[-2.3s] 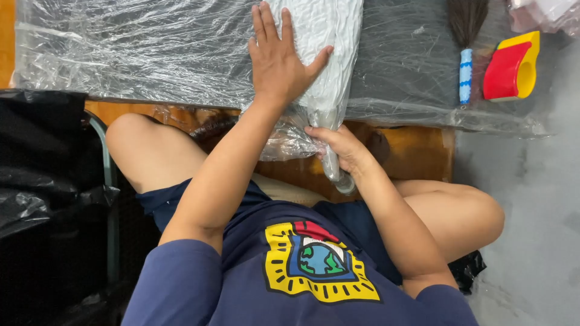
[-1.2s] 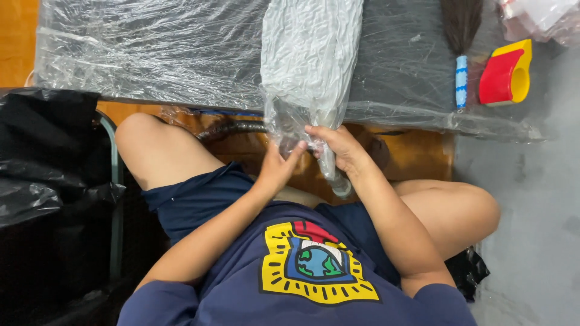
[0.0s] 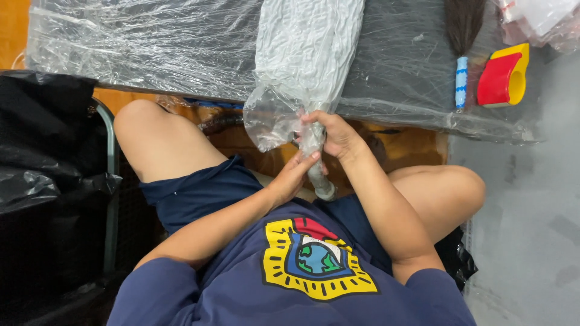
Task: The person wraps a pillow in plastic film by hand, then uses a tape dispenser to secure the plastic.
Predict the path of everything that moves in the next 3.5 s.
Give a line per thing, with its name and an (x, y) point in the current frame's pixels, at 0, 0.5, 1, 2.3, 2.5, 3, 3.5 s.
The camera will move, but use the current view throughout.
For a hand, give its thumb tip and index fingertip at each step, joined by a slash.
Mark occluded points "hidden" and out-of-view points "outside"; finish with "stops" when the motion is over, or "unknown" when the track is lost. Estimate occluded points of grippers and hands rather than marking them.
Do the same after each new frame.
white pillow in clear plastic bag: (308, 53) (309, 48) (309, 50) (321, 24) (329, 20) (332, 19) (332, 16)
vacuum hose with gray nozzle: (314, 167) (314, 159) (310, 158) (287, 126) (236, 108) (262, 163) (283, 142)
left hand: (319, 153)/(323, 150) (324, 167)/(317, 159) (323, 172)/(317, 165) (310, 126)/(298, 118) (249, 87)/(259, 99) (265, 155)/(272, 162) (275, 126)/(283, 144)
right hand: (307, 120)/(299, 118) (304, 102)/(303, 106) (305, 97)/(305, 97) (311, 97)/(317, 101) (317, 92)/(317, 98) (319, 105)/(328, 102) (349, 103)/(352, 113)

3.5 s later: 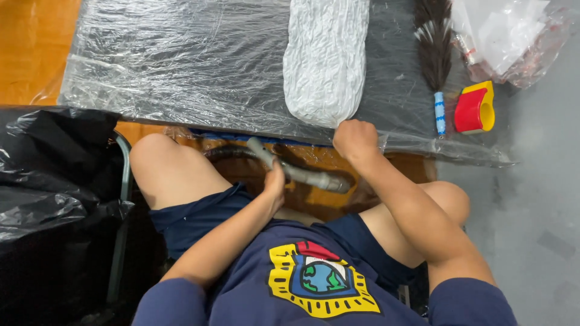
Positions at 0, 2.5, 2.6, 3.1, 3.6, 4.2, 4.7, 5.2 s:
white pillow in clear plastic bag: (326, 62) (333, 79) (330, 68) (331, 66) (335, 46) (374, 6) (335, 43) (333, 45)
vacuum hose with gray nozzle: (285, 169) (337, 177) stops
left hand: (277, 156)/(284, 172) outside outside (207, 204)/(198, 214) (316, 75)/(286, 83) (399, 74)/(376, 38) (359, 88)/(333, 70) (333, 68)/(298, 74)
right hand: (344, 133)/(347, 143) (365, 125)/(375, 127) (354, 137)/(361, 138) (349, 136)/(350, 144) (355, 135)/(366, 123) (321, 130)/(320, 116) (321, 144)/(322, 156) (330, 146)/(320, 157)

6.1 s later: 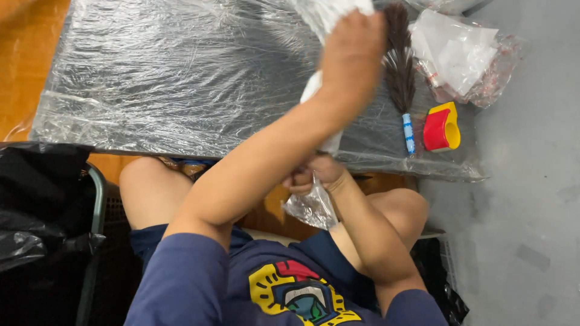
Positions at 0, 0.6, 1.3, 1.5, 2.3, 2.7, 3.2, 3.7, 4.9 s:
white pillow in clear plastic bag: (331, 54) (342, 84) (292, 90) (289, 96) (286, 114) (299, 94) (300, 116) (295, 115) (284, 130)
left hand: (361, 40)/(365, 29) (350, 101)/(317, 92) (261, 72)/(242, 72) (281, 141)/(275, 128) (288, 179)/(289, 173) (291, 169)/(291, 167) (294, 174)/(289, 168) (289, 171)/(290, 170) (284, 168)/(286, 168)
right hand: (299, 160)/(290, 171) (339, 175)/(337, 192) (289, 152)/(289, 156) (287, 159)/(289, 163) (300, 179)/(304, 173) (296, 180)/(297, 175) (281, 204)/(289, 188) (435, 239)/(417, 213) outside

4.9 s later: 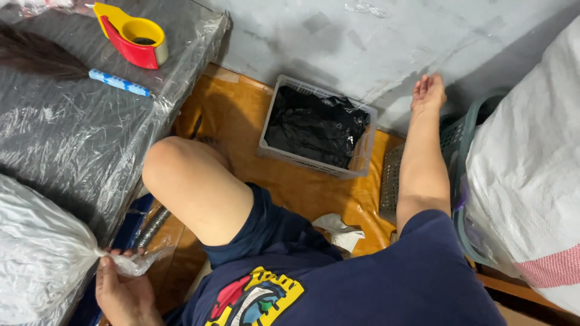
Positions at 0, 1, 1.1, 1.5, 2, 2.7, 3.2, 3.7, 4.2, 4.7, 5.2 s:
white pillow in clear plastic bag: (41, 254) outside outside outside (23, 248) (26, 244) (30, 245) (26, 243) (8, 241) (35, 232) (22, 233)
clear plastic tie strip: hidden (402, 63) (375, 65) (247, 130) (151, 229) (115, 245) (123, 234) (134, 228) (129, 256) (137, 234) (133, 241)
left hand: (106, 259)/(109, 253) (109, 261)/(111, 259) (110, 262)/(111, 259) (117, 252)/(121, 249) (112, 247)/(121, 239) (102, 250)/(131, 240) (112, 248)/(125, 243) (116, 250)/(129, 248) (123, 250)/(140, 245) (129, 246)/(143, 237) (127, 252)/(129, 249)
right hand: (438, 73)/(434, 75) (416, 50)/(431, 48) (400, 54)/(418, 40) (219, 99)/(224, 90) (108, 248)/(97, 237) (106, 249)/(103, 240) (113, 228)/(116, 230) (135, 222)/(133, 225) (105, 252)/(117, 251) (120, 243)/(140, 223) (126, 276)/(119, 273)

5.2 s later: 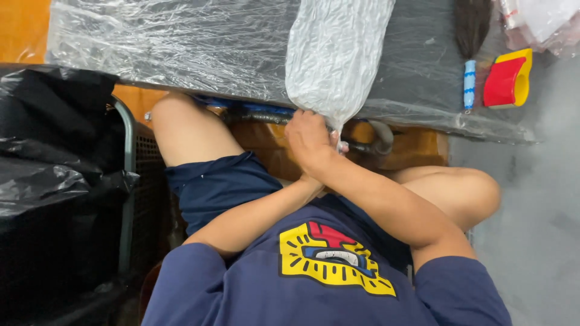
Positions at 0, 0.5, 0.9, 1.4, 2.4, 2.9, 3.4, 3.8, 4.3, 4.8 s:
white pillow in clear plastic bag: (337, 56) (331, 69) (333, 74) (331, 73) (339, 63) (339, 68) (334, 75) stops
clear plastic tie strip: (344, 135) (346, 137) (368, 135) (340, 134) hidden hidden (359, 139) stops
left hand: (328, 132)/(326, 131) (335, 143)/(333, 136) (336, 141)/(337, 139) (337, 137)/(336, 146) (331, 134)/(328, 131) (337, 142)/(335, 135) (337, 141)/(342, 138) (342, 135)/(340, 138) stops
right hand: (296, 133)/(298, 126) (348, 143)/(346, 139) (365, 139)/(361, 139) (333, 127)/(329, 134) (309, 131)/(310, 128) (312, 142)/(313, 137) (376, 146)/(381, 144) stops

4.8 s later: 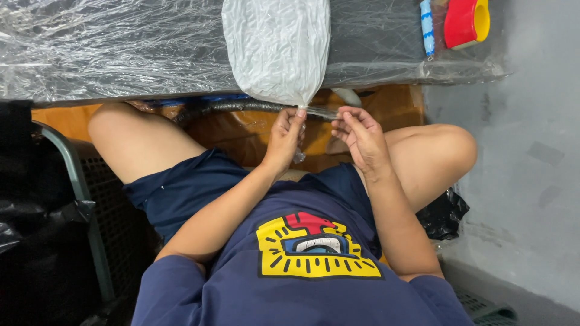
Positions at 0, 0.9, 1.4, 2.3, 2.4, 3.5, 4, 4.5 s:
white pillow in clear plastic bag: (277, 50) (276, 50) (277, 50) (276, 46) (277, 41) (280, 20) (281, 16) (279, 25)
clear plastic tie strip: (323, 112) (322, 110) (323, 111) (325, 113) (321, 113) (319, 111) (308, 111) (288, 110)
right hand: (346, 115)/(342, 109) (346, 108)/(342, 109) (349, 109)/(347, 105) (341, 110)/(340, 117) (337, 111)/(336, 116) (337, 112)/(335, 114) (301, 113)/(307, 118) (292, 105)/(296, 110)

